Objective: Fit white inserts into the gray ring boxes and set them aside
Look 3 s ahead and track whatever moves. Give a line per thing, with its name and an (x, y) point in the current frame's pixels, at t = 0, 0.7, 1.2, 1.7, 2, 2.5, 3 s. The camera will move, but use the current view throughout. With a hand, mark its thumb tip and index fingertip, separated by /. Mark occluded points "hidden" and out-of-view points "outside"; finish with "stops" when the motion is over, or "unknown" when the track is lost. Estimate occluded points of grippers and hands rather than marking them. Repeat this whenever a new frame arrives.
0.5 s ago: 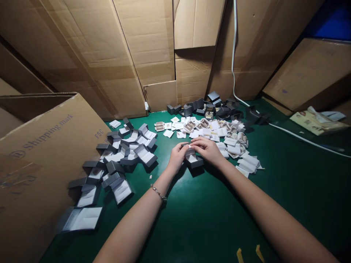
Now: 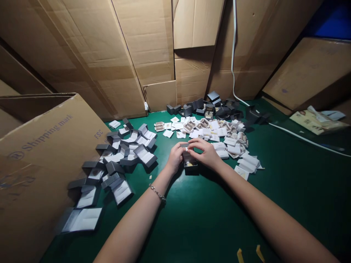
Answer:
gray ring box: (190, 163) (192, 162) (194, 159) (192, 161) (194, 159) (193, 155) (191, 158)
left hand: (186, 149)/(188, 145) (189, 146)/(190, 143) (188, 143)/(190, 144) (191, 144)/(191, 147) (190, 143)/(191, 145) (193, 144)/(194, 147) (193, 145)/(195, 150)
right hand: (189, 149)/(188, 151) (190, 147)/(189, 149) (190, 144)/(191, 142) (189, 144)/(193, 150) (190, 143)/(195, 151) (190, 142)/(193, 152) (191, 144)/(196, 153)

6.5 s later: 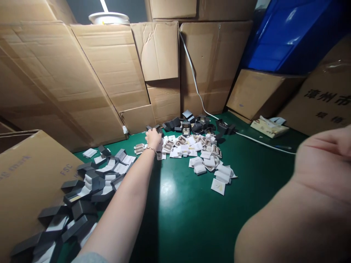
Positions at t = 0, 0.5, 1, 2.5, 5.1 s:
gray ring box: hidden hidden (154, 139) (161, 162) (159, 158)
left hand: (161, 134)/(157, 131) (159, 136)/(157, 137) (145, 134)/(150, 132) (164, 157)/(165, 153) (149, 152)/(162, 150)

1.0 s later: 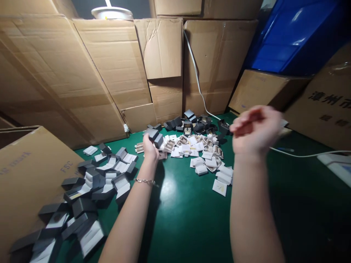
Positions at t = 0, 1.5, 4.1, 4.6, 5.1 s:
gray ring box: (155, 138) (162, 162) (160, 157) stops
left hand: (146, 133)/(151, 131) (165, 157)/(166, 153) (150, 151)/(164, 149) stops
right hand: (277, 101)/(244, 106) (158, 156)/(163, 159) unknown

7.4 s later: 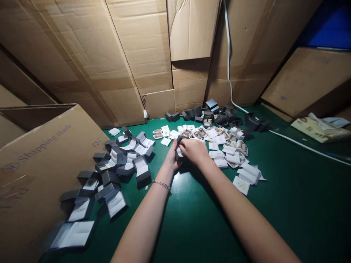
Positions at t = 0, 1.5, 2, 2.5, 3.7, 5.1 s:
gray ring box: (180, 147) (183, 148) (182, 148) (186, 147) (190, 149) (186, 147)
white ring insert: hidden hidden hidden (206, 130) (191, 142) hidden
left hand: (176, 138)/(185, 142) (191, 152)/(192, 146) (189, 151)/(190, 146) (185, 147)/(190, 142) (189, 149)/(190, 140) (186, 145)/(186, 140)
right hand: (181, 145)/(182, 146) (203, 135)/(200, 132) (221, 138)/(222, 137) (205, 136)/(207, 128) (194, 143)/(191, 139) (222, 136)/(216, 134)

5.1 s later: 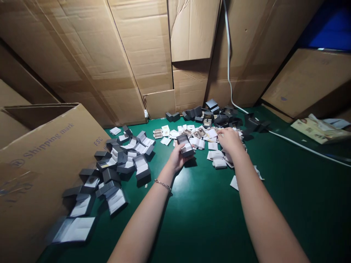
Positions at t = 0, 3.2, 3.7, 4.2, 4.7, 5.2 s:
gray ring box: (185, 146) (181, 140) (182, 142) (183, 144) (184, 147) (187, 144)
left hand: (186, 144)/(186, 140) (179, 141)/(173, 135) unknown
right hand: (221, 136)/(216, 134) (185, 149)/(185, 143) (184, 147)/(186, 143) (183, 148)/(186, 145) (190, 142)/(185, 139) (190, 140)/(187, 140)

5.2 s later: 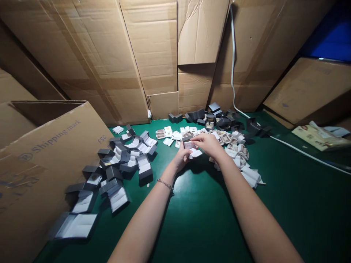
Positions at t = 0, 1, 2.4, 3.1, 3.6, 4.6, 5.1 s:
white ring insert: (189, 145) (191, 147) hidden (205, 136) hidden hidden hidden
white ring insert: hidden hidden hidden (207, 147) (206, 146) (194, 142) (193, 146)
right hand: (193, 141)/(190, 142) (188, 150)/(191, 143) (192, 145)/(189, 145) (205, 138)/(206, 135) (207, 151)/(202, 137) (190, 145)/(190, 141) (190, 151)/(191, 149)

